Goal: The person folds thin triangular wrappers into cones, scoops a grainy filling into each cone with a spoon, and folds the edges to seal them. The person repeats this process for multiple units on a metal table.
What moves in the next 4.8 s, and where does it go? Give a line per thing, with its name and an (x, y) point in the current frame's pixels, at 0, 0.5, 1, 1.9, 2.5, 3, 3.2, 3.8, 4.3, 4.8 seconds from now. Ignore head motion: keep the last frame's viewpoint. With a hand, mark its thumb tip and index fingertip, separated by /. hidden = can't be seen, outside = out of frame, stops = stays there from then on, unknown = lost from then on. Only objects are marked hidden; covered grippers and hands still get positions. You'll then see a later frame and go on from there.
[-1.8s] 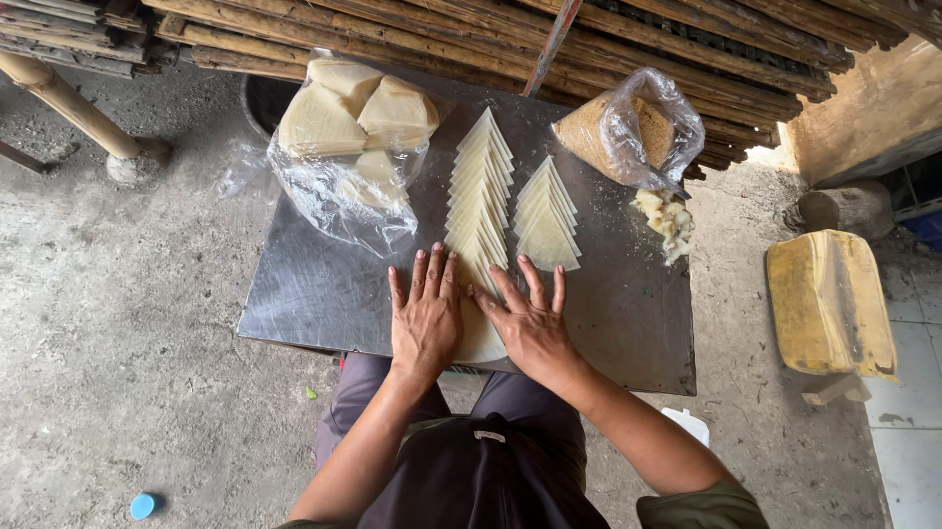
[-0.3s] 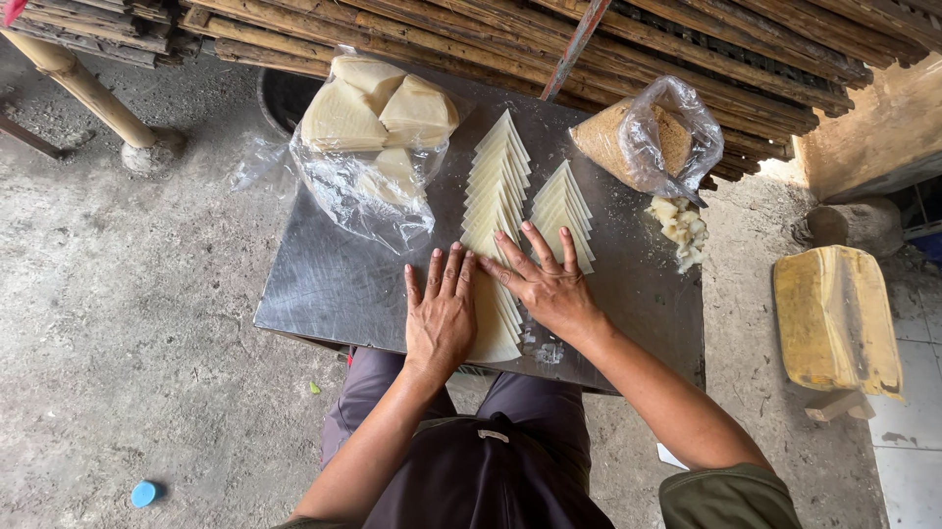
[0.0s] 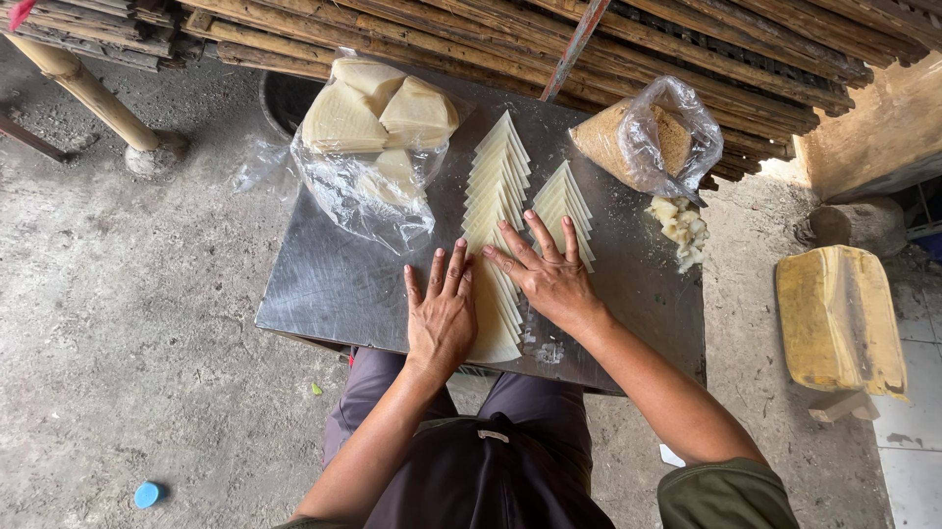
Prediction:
left hand: (463, 296)/(465, 260) (464, 296)/(467, 255) (466, 294)/(467, 255) (466, 292)/(468, 253) (470, 244)/(480, 217) stops
right hand: (528, 262)/(487, 252) (540, 247)/(510, 230) (491, 285)/(490, 235) (490, 274)/(492, 226) (496, 251)/(491, 219) (529, 225)/(530, 191) (617, 259)/(614, 235) (700, 283)/(692, 257) (697, 285)/(683, 271) (649, 274)/(632, 262)

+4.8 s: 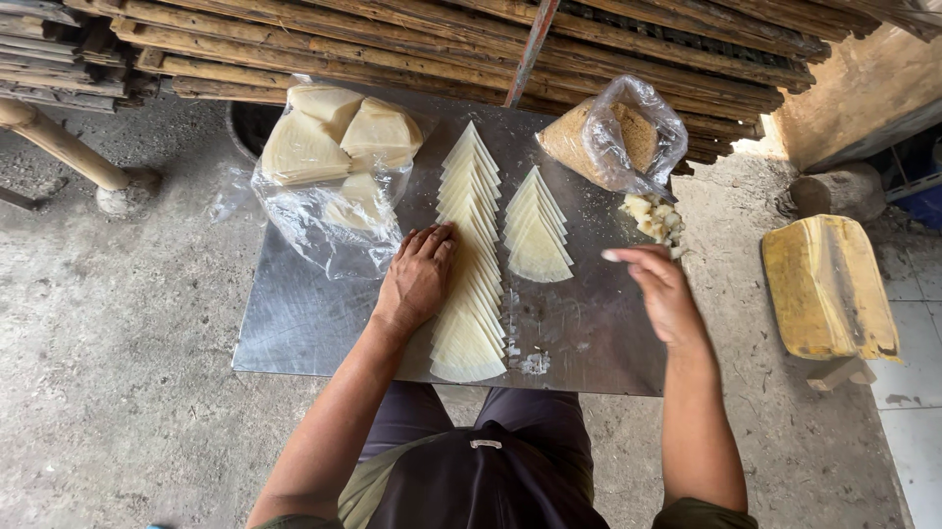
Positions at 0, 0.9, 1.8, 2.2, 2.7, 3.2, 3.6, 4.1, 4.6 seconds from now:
left hand: (446, 257)/(451, 235) (448, 254)/(448, 235) (450, 251)/(450, 225) (449, 224)/(452, 211) (452, 223)/(452, 202) stops
right hand: (629, 269)/(611, 258) (478, 250)/(471, 221) (475, 251)/(464, 213) (473, 234)/(464, 201) (479, 209)/(469, 187) (535, 208)/(530, 174) (706, 289)/(688, 254) (684, 275)/(661, 247) (690, 282)/(656, 272)

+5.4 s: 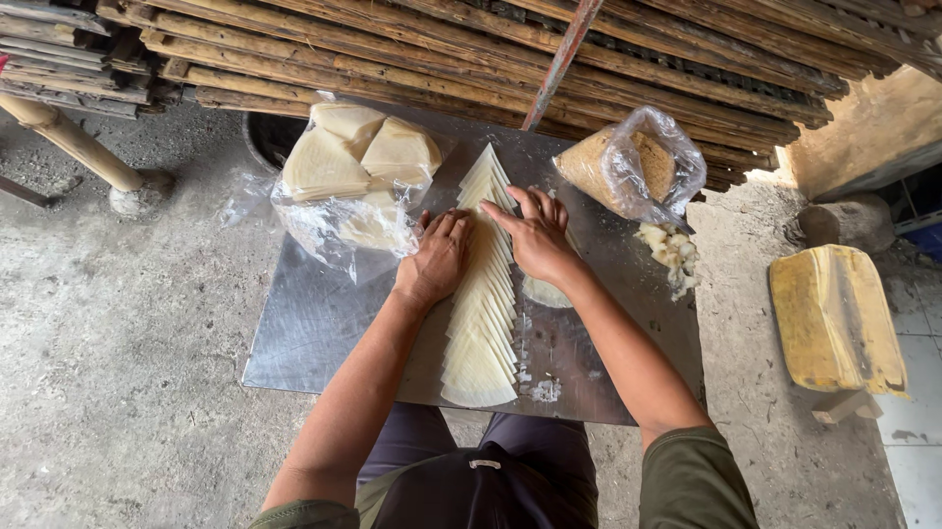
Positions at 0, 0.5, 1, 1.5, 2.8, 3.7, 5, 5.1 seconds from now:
left hand: (463, 245)/(467, 219) (466, 246)/(472, 224) (467, 245)/(469, 218) (462, 237)/(470, 219) (463, 215)/(470, 194) (464, 215)/(470, 195) (453, 207)/(463, 183) (454, 205)/(462, 183)
right hand: (525, 235)/(486, 208) (521, 219)/(491, 196) (531, 224)/(483, 214) (520, 201)/(479, 192) (485, 211)/(487, 168) (498, 202)/(492, 174) (690, 280)/(676, 254) (706, 295)/(692, 266)

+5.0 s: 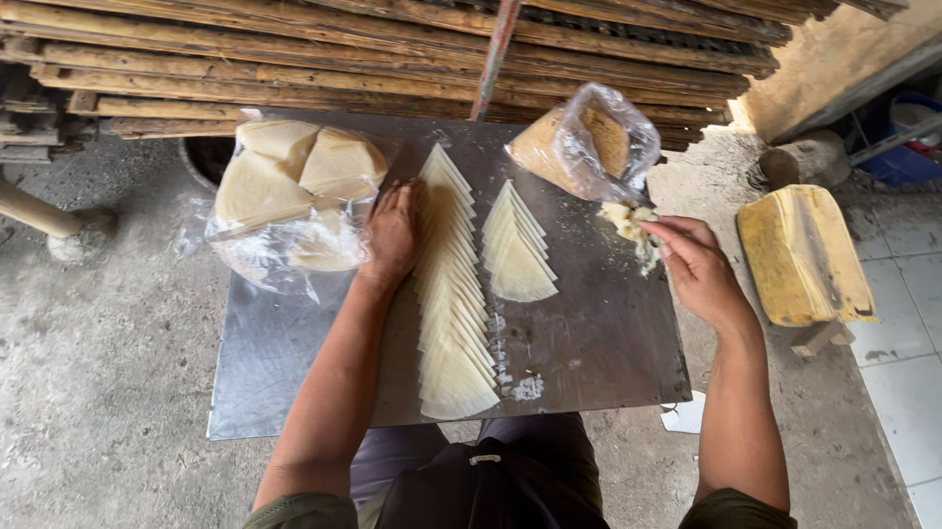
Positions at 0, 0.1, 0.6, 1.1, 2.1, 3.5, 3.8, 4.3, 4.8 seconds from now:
left hand: (408, 210)/(415, 183) (408, 209)/(414, 184) (446, 228)/(453, 215) (449, 234)/(456, 220) (491, 285)/(499, 261) (504, 288)/(498, 271) stops
right hand: (656, 253)/(638, 229) (674, 265)/(657, 237) (664, 263)/(639, 239) (667, 270)/(644, 246) (553, 256)/(516, 243) (560, 210)/(498, 211) (551, 198)/(495, 192) (552, 197)/(509, 174) (547, 197)/(520, 182)

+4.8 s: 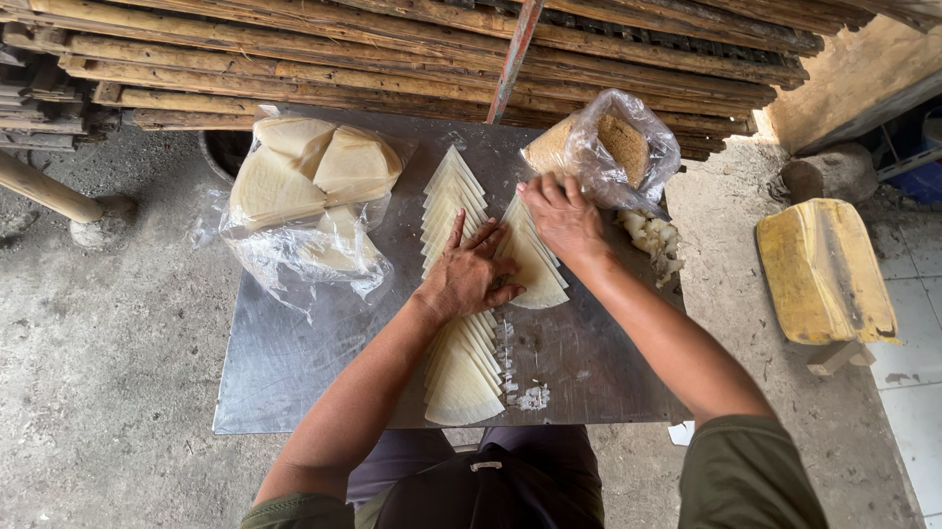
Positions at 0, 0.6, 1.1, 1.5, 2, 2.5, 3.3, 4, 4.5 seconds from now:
right hand: (566, 201)/(538, 185) (608, 265)/(581, 221) (672, 280)/(670, 255) (685, 300)/(673, 263) (682, 293)/(672, 261) (683, 289)/(656, 271) (683, 303)/(669, 273) (582, 257)/(563, 242) (557, 218)/(528, 195)

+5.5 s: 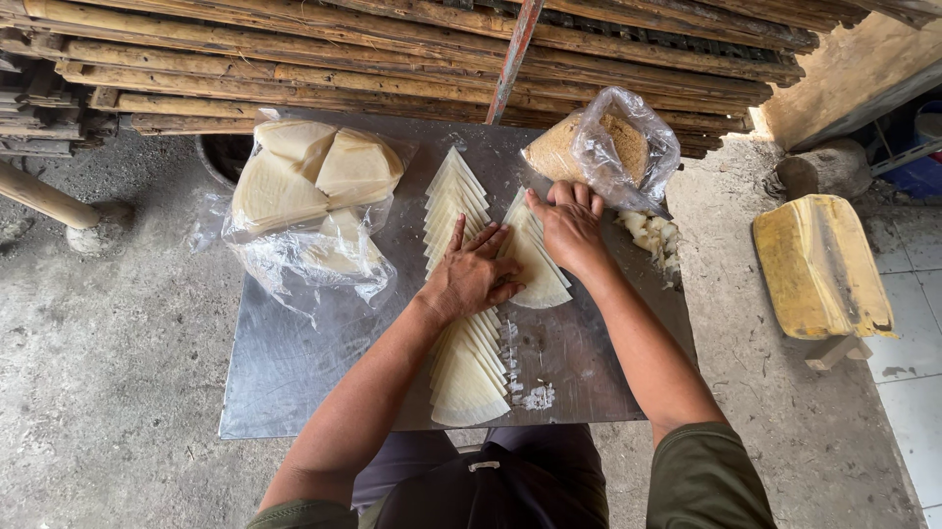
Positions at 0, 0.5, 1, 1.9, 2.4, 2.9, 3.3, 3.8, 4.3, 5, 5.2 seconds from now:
bunch of overlapping triangular wrappers: (468, 370) (468, 370) (468, 370) (468, 370) (468, 370) (469, 371) (468, 360) (505, 233) (495, 196) stops
left hand: (521, 290)/(514, 273) (514, 287)/(512, 268) (510, 261)/(510, 245) (445, 360)/(422, 334) (453, 346)/(430, 312) (461, 354)/(444, 310) (470, 347)/(451, 303) (508, 207)/(501, 166) (481, 180)/(473, 156) (475, 182)/(488, 163) (458, 248)/(450, 231)
right hand: (551, 212)/(526, 193) (597, 287)/(587, 252) (615, 351)/(629, 319) (518, 379)/(521, 346) (522, 377)/(527, 348) (523, 378)/(525, 349) (526, 377)/(529, 350) (532, 377)/(537, 349) (528, 378)/(535, 350) (527, 373)/(532, 350) (532, 368)/(538, 339)

